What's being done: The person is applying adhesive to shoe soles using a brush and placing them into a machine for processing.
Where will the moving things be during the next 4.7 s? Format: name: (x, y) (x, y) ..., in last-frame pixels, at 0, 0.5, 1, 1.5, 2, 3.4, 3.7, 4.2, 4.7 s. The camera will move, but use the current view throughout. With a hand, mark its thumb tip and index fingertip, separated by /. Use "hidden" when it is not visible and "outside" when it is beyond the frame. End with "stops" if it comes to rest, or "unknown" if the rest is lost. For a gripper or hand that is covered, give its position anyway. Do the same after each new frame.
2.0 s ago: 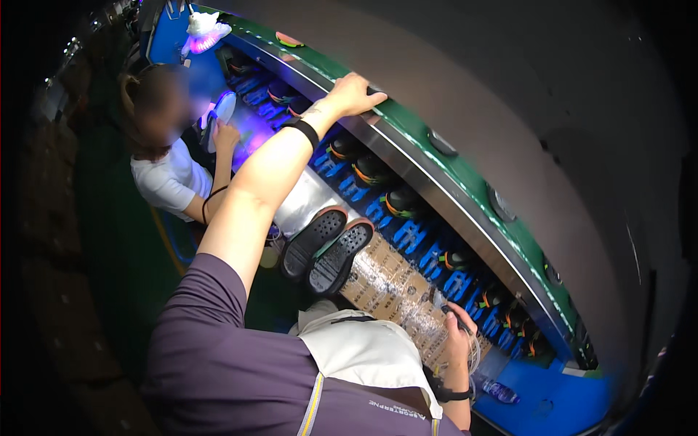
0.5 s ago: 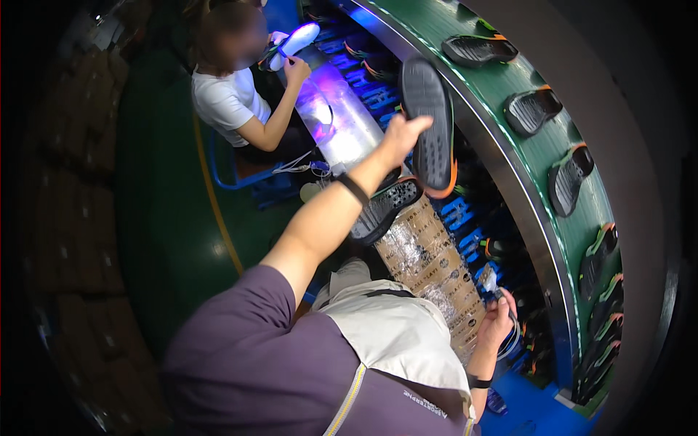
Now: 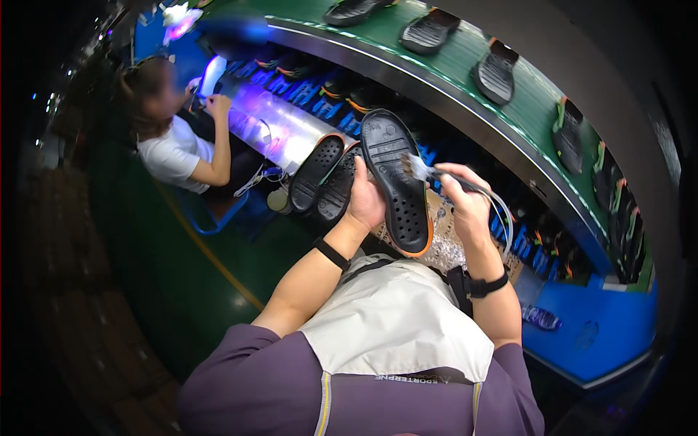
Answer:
black shoe sole with orange and green trim: (396, 182) (409, 193) (396, 174) (411, 192) (380, 161) (432, 117) (452, 137) (403, 130) (365, 209)
glue brush with feed tube: (442, 174) (432, 159) (443, 191) (440, 159) (421, 176) (423, 180) (426, 191) (420, 208) (445, 202)
left hand: (353, 155)/(402, 150) (373, 161)/(414, 157) (356, 144)/(406, 144) (371, 156)/(417, 155) (339, 131)/(389, 125) (399, 66)/(445, 89) (464, 92)/(466, 128) (394, 84)/(420, 112) (331, 195)/(368, 217)
right hand: (443, 178)/(439, 169) (423, 161)/(422, 151) (434, 199)/(431, 183) (430, 171)/(426, 151) (406, 194)/(404, 173) (418, 208)/(404, 186) (417, 204)/(402, 184) (416, 222)/(406, 205) (443, 204)/(439, 200)

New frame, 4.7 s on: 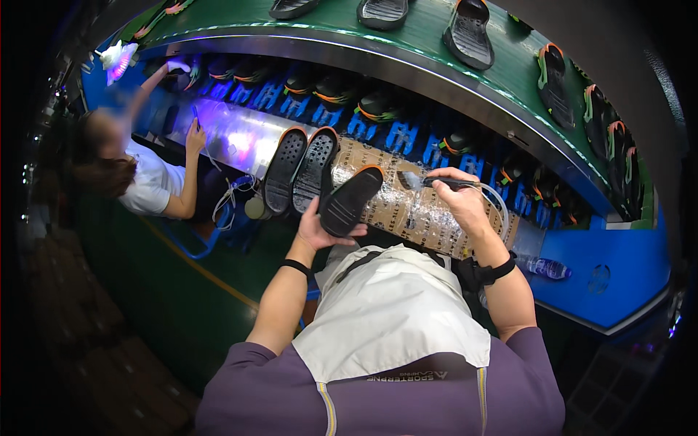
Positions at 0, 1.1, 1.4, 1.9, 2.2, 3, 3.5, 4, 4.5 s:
black shoe sole with orange and green trim: (351, 201) (364, 142) (373, 158) (358, 143) (367, 136) (324, 103) (323, 97) (387, 107) (392, 126)
glue brush with feed tube: (436, 181) (396, 203) (383, 131) (388, 118) (397, 139) (401, 186) (387, 217) (401, 214) (398, 206)
left hand: (313, 194)/(356, 208) (338, 153)/(378, 143) (341, 158)/(381, 144) (325, 147)/(365, 130) (333, 148)/(372, 133) (286, 122)/(360, 100) (270, 110)/(360, 94) (337, 91)/(381, 104) (359, 99)/(381, 110)
right hand: (434, 184)/(430, 179) (385, 195)/(379, 182) (370, 134)/(364, 110) (377, 128)/(377, 102) (390, 146)/(384, 121) (396, 209)/(377, 186) (398, 234)/(373, 217) (406, 228)/(382, 217) (396, 222)/(375, 206)

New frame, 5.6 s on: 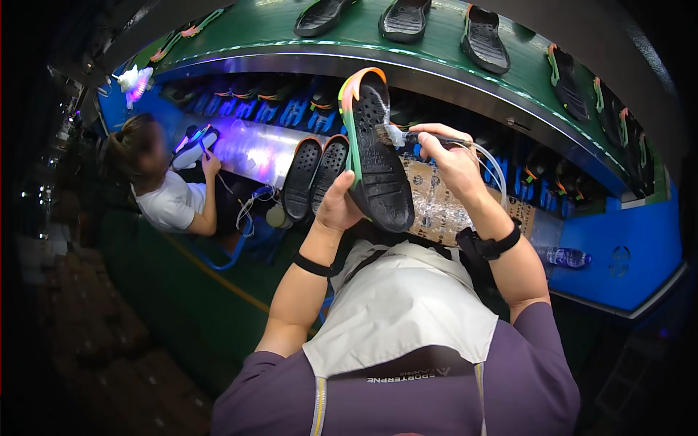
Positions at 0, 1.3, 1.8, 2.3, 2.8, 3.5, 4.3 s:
black shoe sole with orange and green trim: (376, 150) (367, 176) (361, 187) (345, 176) (283, 112) hidden hidden
glue brush with feed tube: (425, 138) (397, 174) (388, 155) (382, 194) (449, 165) (434, 192) (461, 225)
left hand: (349, 168)/(381, 149) (331, 179)/(367, 167) (330, 186)/(370, 180) (317, 179)/(348, 165) (238, 115)/(298, 93) (308, 125)/(314, 123) (265, 54)/(254, 50)
right hand: (418, 143)/(411, 135) (397, 186)/(386, 168) (388, 156)/(383, 154) (379, 208)/(366, 192) (450, 172)/(445, 160) (431, 196)/(430, 189) (461, 226)/(461, 223)

